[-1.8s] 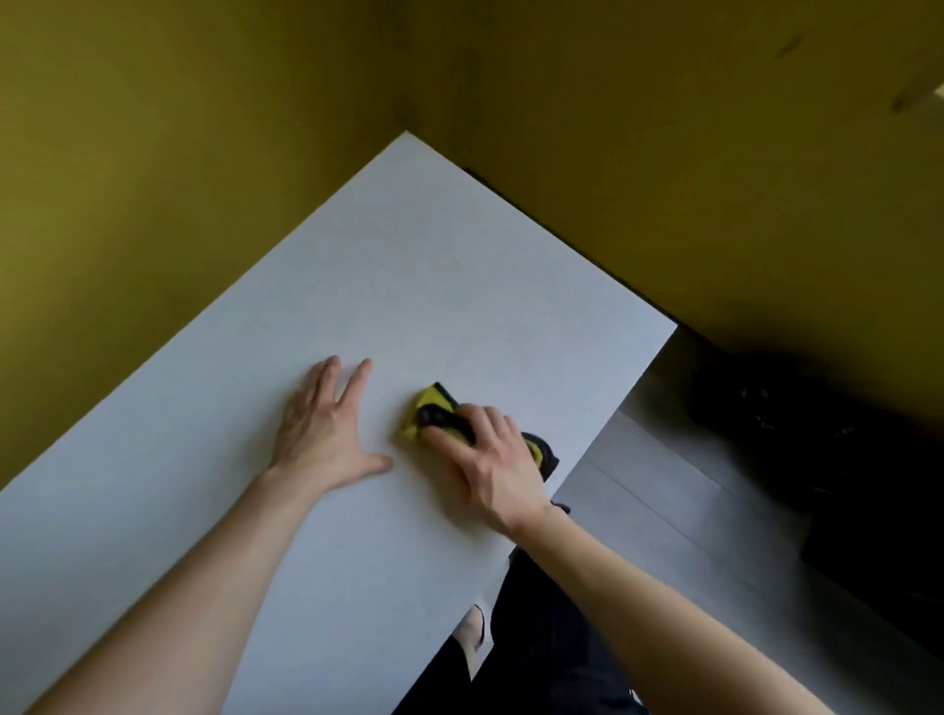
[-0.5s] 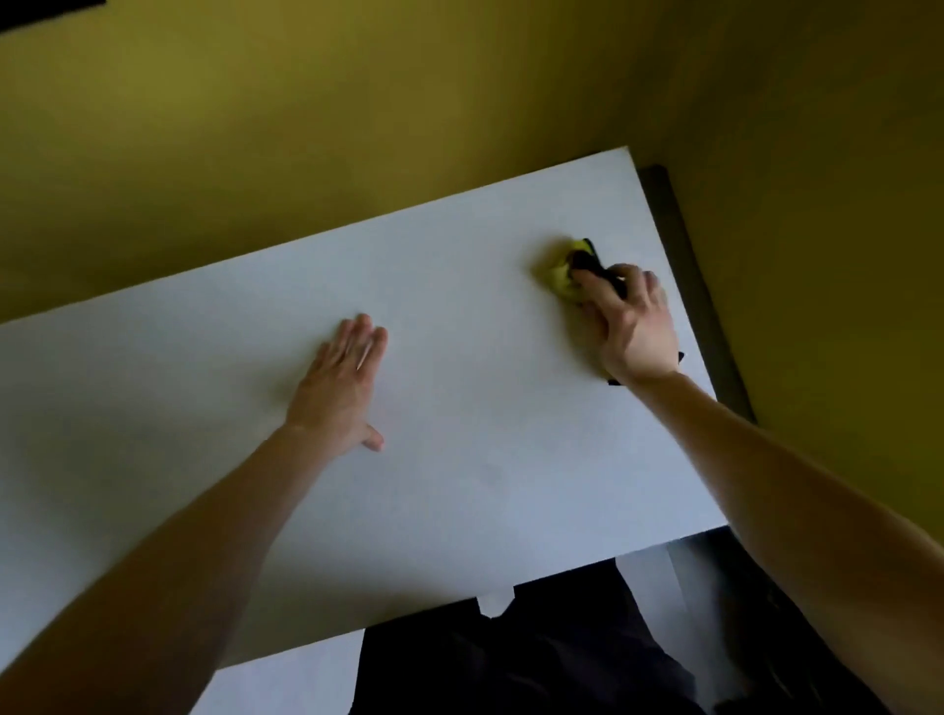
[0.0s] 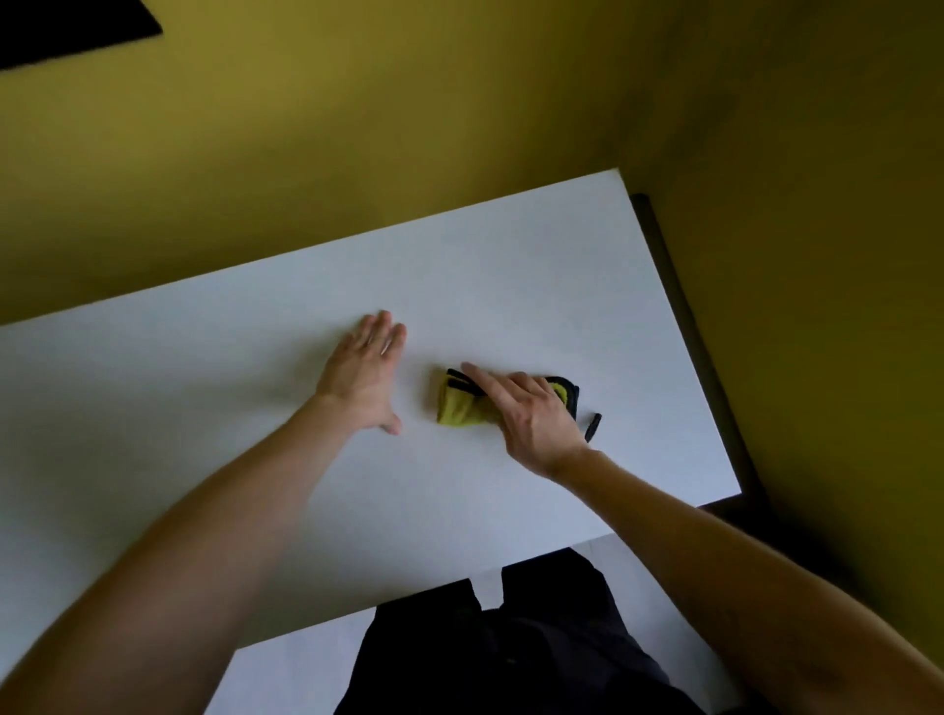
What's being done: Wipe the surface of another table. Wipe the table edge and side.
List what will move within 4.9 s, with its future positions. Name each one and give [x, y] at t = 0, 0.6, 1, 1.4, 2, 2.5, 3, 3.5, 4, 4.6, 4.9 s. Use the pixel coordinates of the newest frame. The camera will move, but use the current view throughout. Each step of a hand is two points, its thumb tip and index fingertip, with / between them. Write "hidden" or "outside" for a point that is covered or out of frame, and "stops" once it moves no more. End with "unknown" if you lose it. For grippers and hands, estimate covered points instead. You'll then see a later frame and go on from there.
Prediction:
yellow-green cleaning cloth with black trim: [494, 401] [540, 387] [530, 401] [543, 355] [548, 399] [607, 391] [650, 287] [626, 240] [631, 258] [620, 227] [648, 277]
left hand: [415, 427]/[394, 320] [519, 355]/[547, 332] [492, 370]/[521, 354] [523, 359]/[509, 303] [496, 399]/[528, 335] [603, 323]/[587, 301] [600, 283]/[585, 245] [593, 284]/[588, 243] stops
right hand: [503, 415]/[474, 360] [536, 405]/[573, 313] [525, 403]/[557, 341] [611, 365]/[643, 366] [580, 433]/[614, 376] [625, 422]/[626, 398] [632, 327]/[648, 282] [617, 247]/[645, 219] [630, 259]/[636, 249] [614, 227]/[635, 197] [644, 285]/[660, 253]

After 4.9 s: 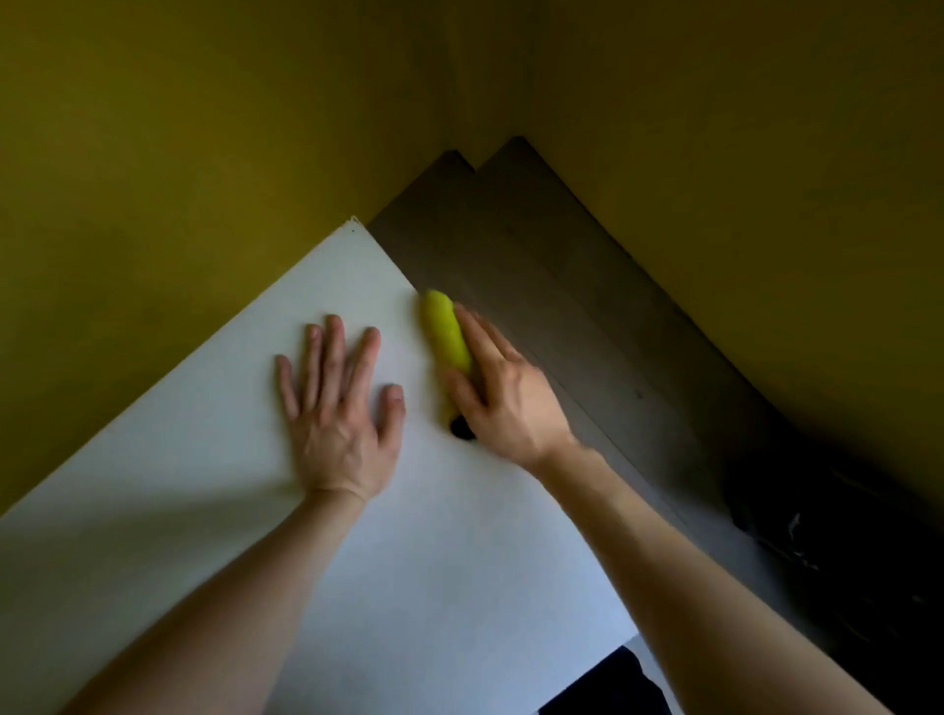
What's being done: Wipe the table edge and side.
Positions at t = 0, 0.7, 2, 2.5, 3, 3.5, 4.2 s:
yellow-green cleaning cloth with black trim: [450, 351] [592, 517] [661, 593] [591, 680] [533, 711] [533, 712] outside
left hand: [386, 380]/[359, 328] [387, 376]/[364, 327] [478, 554]/[473, 498] [474, 553]/[474, 499] [393, 688]/[411, 667] outside/[401, 686] outside/[401, 683]
right hand: [443, 369]/[457, 305] [578, 536]/[595, 462] [658, 597]/[691, 563] [572, 684]/[636, 664] [504, 712]/[581, 710] outside/[586, 713] outside

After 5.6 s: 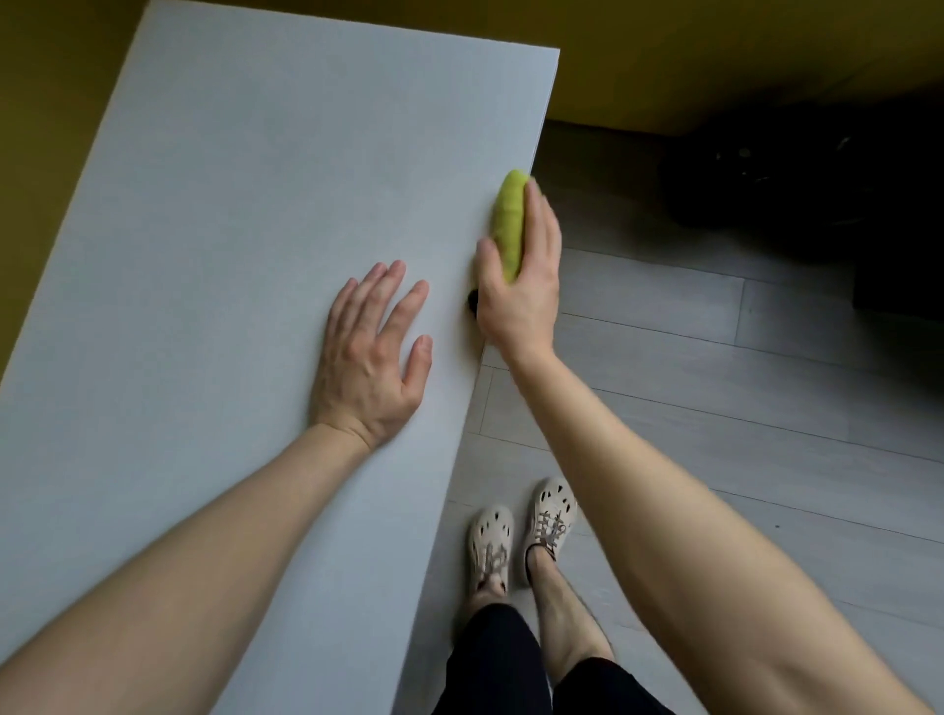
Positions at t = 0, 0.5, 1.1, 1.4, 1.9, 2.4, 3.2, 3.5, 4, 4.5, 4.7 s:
yellow-green cleaning cloth with black trim: [507, 233] [455, 440] [457, 453] [448, 463] [426, 567] [416, 599] [385, 698] [380, 709] [386, 695] [379, 714] outside
left hand: [422, 326]/[416, 275] [379, 450]/[374, 402] [373, 527]/[367, 463] [372, 527]/[365, 464] [372, 527]/[366, 463] [372, 524]/[367, 462] [326, 651]/[337, 603] outside outside outside outside
right hand: [492, 237]/[536, 178] [429, 444]/[472, 384] [432, 459]/[480, 403] [424, 482]/[481, 428] [402, 575]/[452, 512] [394, 610]/[443, 545] [357, 711]/[407, 632] outside/[407, 661] outside/[408, 651] outside/[405, 665] outside

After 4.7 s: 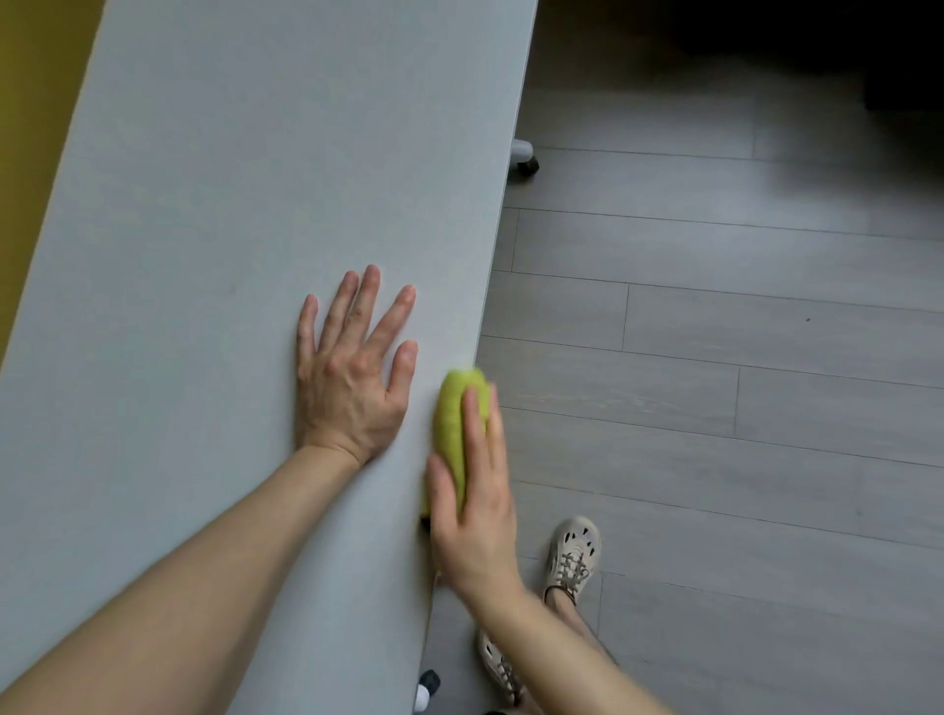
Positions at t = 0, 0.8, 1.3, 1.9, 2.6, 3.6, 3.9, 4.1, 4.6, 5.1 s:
yellow-green cleaning cloth with black trim: [454, 435] [446, 447] [413, 673] [401, 700] [419, 603] outside outside outside outside outside
left hand: [403, 337]/[400, 282] [393, 409]/[394, 371] [355, 548]/[361, 493] [358, 549]/[365, 490] [353, 580]/[352, 554] outside outside outside outside outside
right hand: [433, 451]/[467, 383] [428, 460]/[458, 388] [386, 676]/[415, 600] [374, 702]/[407, 628] [397, 624]/[434, 541] outside outside/[406, 695] outside outside outside/[410, 697]

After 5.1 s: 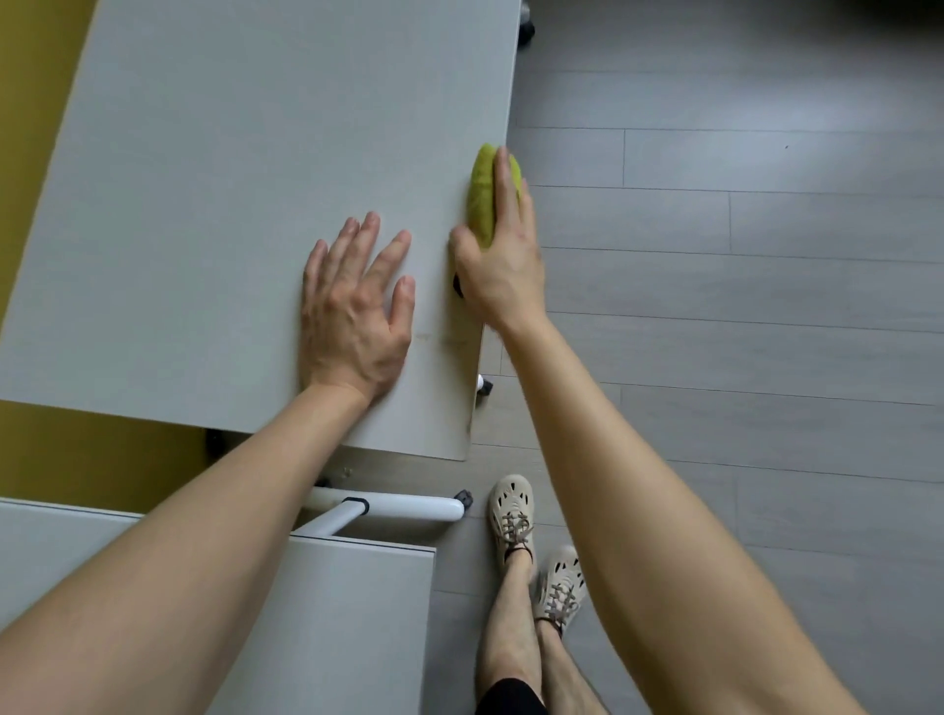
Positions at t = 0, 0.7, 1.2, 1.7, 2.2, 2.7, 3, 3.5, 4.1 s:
yellow-green cleaning cloth with black trim: [485, 205] [538, 335] [159, 337] [115, 441] [112, 397] [87, 405] [89, 400] [64, 392] [31, 380]
left hand: [403, 271]/[398, 226] [416, 278]/[405, 259] [161, 327]/[166, 332] [151, 411]/[88, 453] [120, 362]/[72, 412] [105, 388]/[38, 430] [108, 386]/[33, 407] [58, 373]/[7, 394] [23, 364]/outside
right hand: [463, 234]/[505, 152] [582, 318]/[558, 323] [274, 264]/[261, 246] [151, 340]/[130, 335] [171, 342]/[109, 325] [168, 340]/[102, 324] [165, 341]/[106, 322] [167, 335]/[100, 318] [161, 337]/[99, 315]

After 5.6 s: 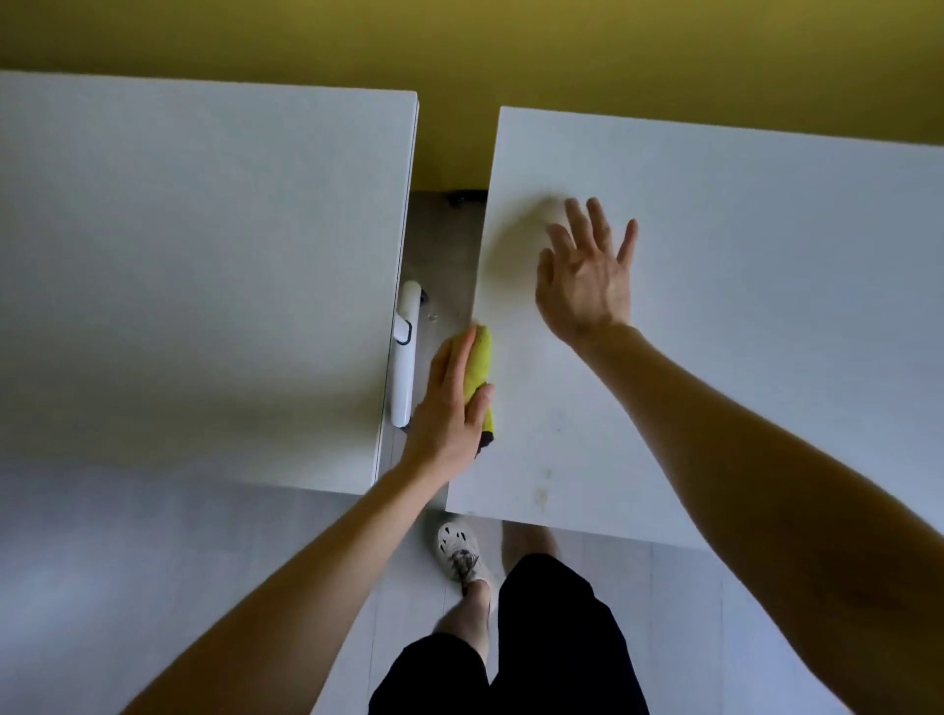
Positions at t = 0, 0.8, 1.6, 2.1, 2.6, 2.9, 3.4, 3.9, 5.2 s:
yellow-green cleaning cloth with black trim: [478, 376] [490, 307] [483, 334] [493, 218] [509, 145] [478, 263] [607, 159] [691, 132] [554, 117]
left hand: [486, 376]/[469, 323] [499, 317]/[481, 262] [492, 340]/[474, 284] [505, 217]/[482, 176] [522, 158]/[497, 112] [490, 282]/[482, 213] [559, 158]/[554, 104] [541, 228]/[529, 182] [536, 225]/[533, 174]
right hand: [551, 249]/[557, 220] [540, 357]/[544, 310] [567, 186]/[573, 157] [579, 204]/[578, 157] [579, 203]/[576, 157] [576, 203]/[575, 157] [654, 138]/[668, 99] [636, 103]/[659, 127] [505, 92]/[527, 121]

